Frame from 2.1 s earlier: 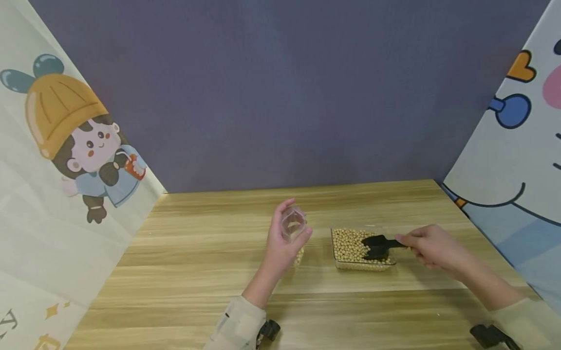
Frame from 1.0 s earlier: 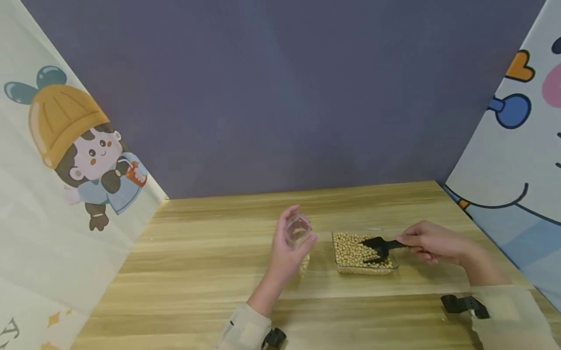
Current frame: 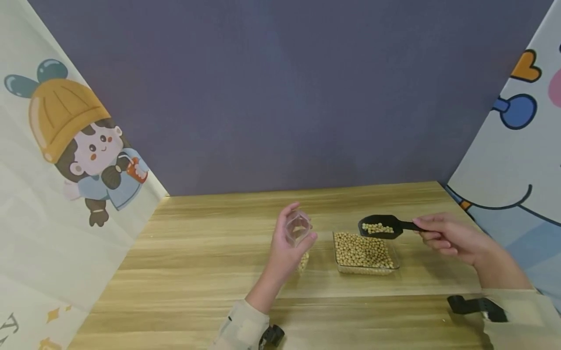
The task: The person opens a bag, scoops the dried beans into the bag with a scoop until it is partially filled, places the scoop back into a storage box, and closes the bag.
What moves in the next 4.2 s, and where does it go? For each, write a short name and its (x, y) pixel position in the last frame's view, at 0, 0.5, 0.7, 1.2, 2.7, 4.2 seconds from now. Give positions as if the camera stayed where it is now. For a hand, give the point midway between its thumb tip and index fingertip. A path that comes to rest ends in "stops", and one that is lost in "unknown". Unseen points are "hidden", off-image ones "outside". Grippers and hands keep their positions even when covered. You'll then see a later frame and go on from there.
black plastic scoop: (391, 227) (383, 199) (372, 193) (346, 206) (380, 222) (382, 251)
left hand: (310, 221) (314, 221) (317, 222) (322, 225) (315, 220) (315, 221)
right hand: (429, 227) (423, 206) (413, 195) (377, 202) (416, 220) (403, 251)

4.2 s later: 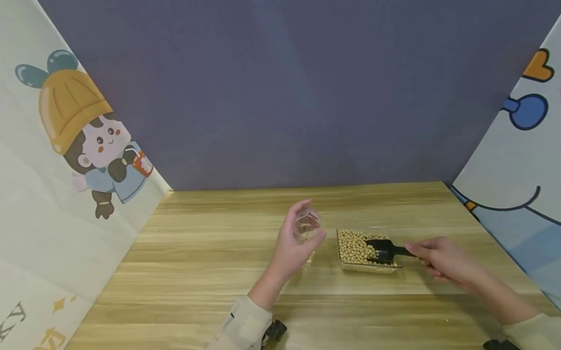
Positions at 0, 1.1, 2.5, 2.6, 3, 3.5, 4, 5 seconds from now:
black plastic scoop: (387, 250) (387, 249) (381, 214) (376, 210) (360, 208) (348, 215) stops
right hand: (409, 250) (407, 253) (419, 220) (415, 217) (399, 212) (387, 214) (380, 212) (379, 207)

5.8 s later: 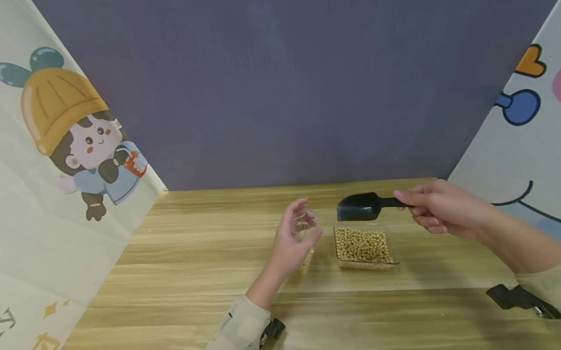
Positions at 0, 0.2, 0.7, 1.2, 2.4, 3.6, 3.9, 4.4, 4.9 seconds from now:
black plastic scoop: (370, 205) (381, 220) (398, 238) (388, 243) (386, 244) (386, 240) (386, 230) (370, 201) (340, 207)
right hand: (400, 203) (407, 217) (414, 236) (404, 241) (412, 245) (418, 242) (421, 232) (407, 200) (373, 201)

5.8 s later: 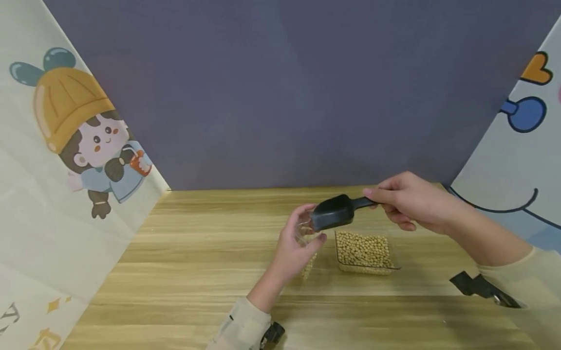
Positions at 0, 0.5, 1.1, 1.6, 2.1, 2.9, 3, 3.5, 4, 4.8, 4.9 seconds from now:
black plastic scoop: (344, 210) (379, 207) (405, 239) (394, 244) (383, 246) (379, 251) (381, 250) (390, 239) (388, 204) (358, 206) (355, 207)
left hand: (323, 223) (316, 214) (320, 217) (325, 220) (324, 220) (322, 219) (322, 218) (317, 215) (323, 219) (329, 222) (330, 223)
right hand: (372, 202) (419, 211) (432, 241) (412, 244) (406, 249) (403, 257) (408, 256) (425, 247) (433, 209) (394, 202) (395, 201)

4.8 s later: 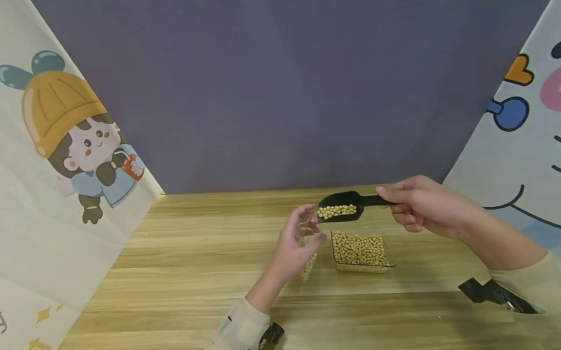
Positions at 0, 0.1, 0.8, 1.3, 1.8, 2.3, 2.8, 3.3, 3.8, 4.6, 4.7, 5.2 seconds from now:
black plastic scoop: (352, 205) (349, 206) (339, 210) (340, 208) (355, 204) (381, 230) (391, 236) (382, 242) (380, 247) (372, 246) (372, 246) (374, 241)
left hand: (324, 222) (325, 223) (323, 222) (320, 221) (315, 217) stops
right hand: (386, 200) (388, 200) (368, 203) (367, 199) (391, 197) (405, 225) (405, 232) (402, 239) stops

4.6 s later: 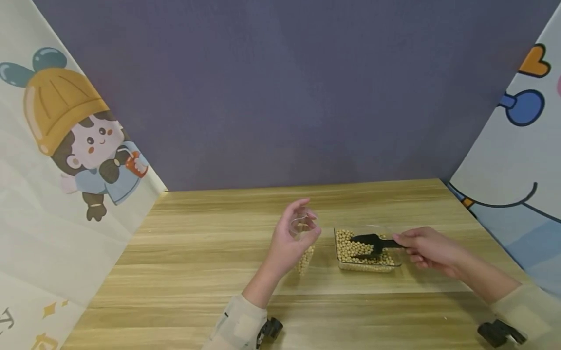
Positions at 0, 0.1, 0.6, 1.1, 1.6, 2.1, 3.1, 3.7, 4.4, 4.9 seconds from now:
black plastic scoop: (376, 245) (376, 245) (379, 241) (380, 218) (369, 195) (351, 198) (341, 205) (345, 201) (370, 214) (390, 231)
right hand: (405, 243) (406, 243) (408, 241) (417, 217) (408, 190) (384, 192) (371, 195) (370, 189) (400, 207) (413, 226)

